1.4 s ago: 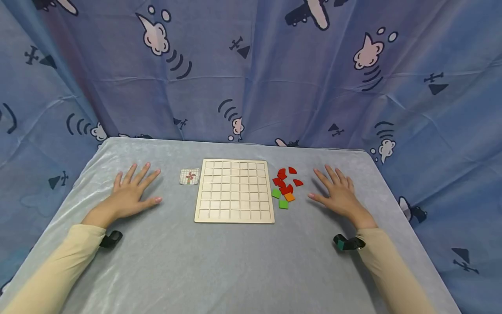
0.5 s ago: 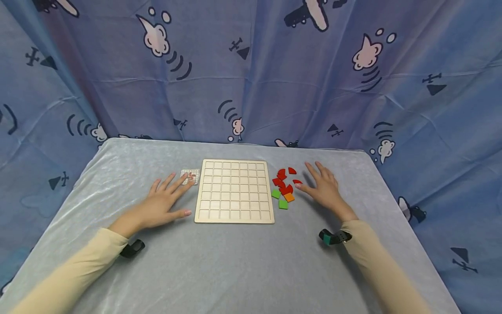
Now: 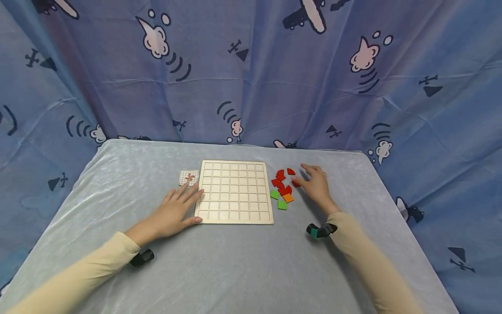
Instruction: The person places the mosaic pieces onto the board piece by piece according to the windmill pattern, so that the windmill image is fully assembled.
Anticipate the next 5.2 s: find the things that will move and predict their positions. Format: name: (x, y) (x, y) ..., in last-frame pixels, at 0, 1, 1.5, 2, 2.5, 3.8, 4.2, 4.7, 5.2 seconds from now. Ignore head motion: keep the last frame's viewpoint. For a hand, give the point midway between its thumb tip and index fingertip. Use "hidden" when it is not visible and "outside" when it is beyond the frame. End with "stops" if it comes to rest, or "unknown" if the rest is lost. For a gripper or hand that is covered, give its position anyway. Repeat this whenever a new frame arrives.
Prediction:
red quarter-circle mosaic piece: (291, 172) (290, 171) (290, 170) (290, 170) (287, 168) (259, 168) (246, 169) (237, 171) (236, 172)
right hand: (306, 170) (299, 173) (299, 173) (299, 173) (297, 170) (267, 169) (255, 169) (245, 171) (244, 172)

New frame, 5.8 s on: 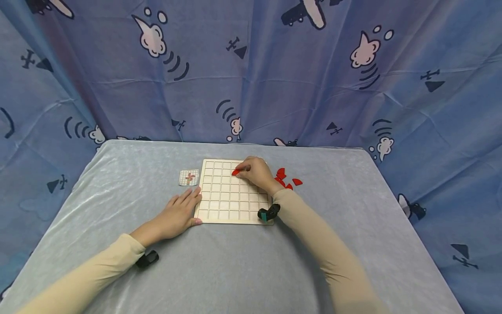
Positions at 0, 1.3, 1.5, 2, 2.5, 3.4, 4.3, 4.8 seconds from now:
right hand: (244, 171) (244, 172) (244, 171) (258, 160) (289, 166) (292, 179) (292, 169) (286, 169)

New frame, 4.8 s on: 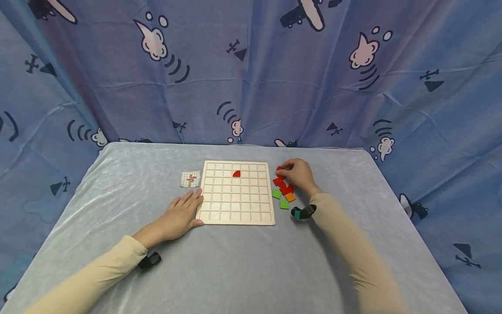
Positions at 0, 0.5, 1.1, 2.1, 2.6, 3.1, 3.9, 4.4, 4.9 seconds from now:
red quarter-circle mosaic piece: (280, 168) (279, 169) (279, 168) (244, 176) (237, 180) stops
right hand: (287, 169) (287, 171) (287, 170) (253, 177) (247, 180) stops

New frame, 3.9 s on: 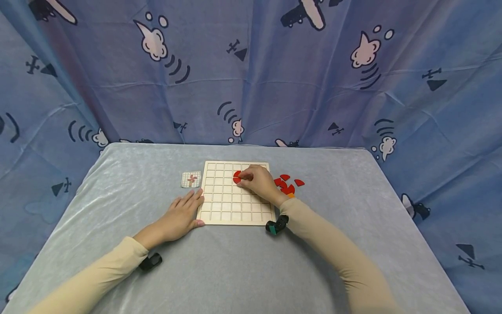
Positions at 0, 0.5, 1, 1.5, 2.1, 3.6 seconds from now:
right hand: (246, 180) (247, 180) (247, 180) (247, 180) (250, 178) (295, 174)

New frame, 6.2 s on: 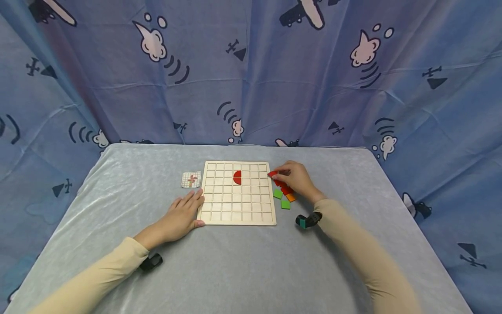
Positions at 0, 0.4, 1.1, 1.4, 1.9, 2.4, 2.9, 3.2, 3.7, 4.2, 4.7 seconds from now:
red quarter-circle mosaic piece: (272, 174) (261, 176) (246, 180) stops
right hand: (281, 174) (269, 175) (255, 180) (255, 181) (255, 181) (254, 181) (255, 181) (255, 180) (255, 180) (266, 166) (297, 165)

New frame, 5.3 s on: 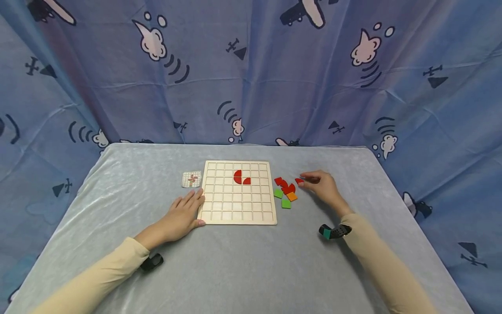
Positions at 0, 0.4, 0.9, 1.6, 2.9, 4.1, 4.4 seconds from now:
red quarter-circle mosaic piece: (299, 181) (300, 181) (300, 181) (301, 181) (301, 181) (286, 179) (284, 178)
right hand: (308, 179) (308, 181) (307, 181) (308, 182) (308, 181) (293, 179) (291, 179)

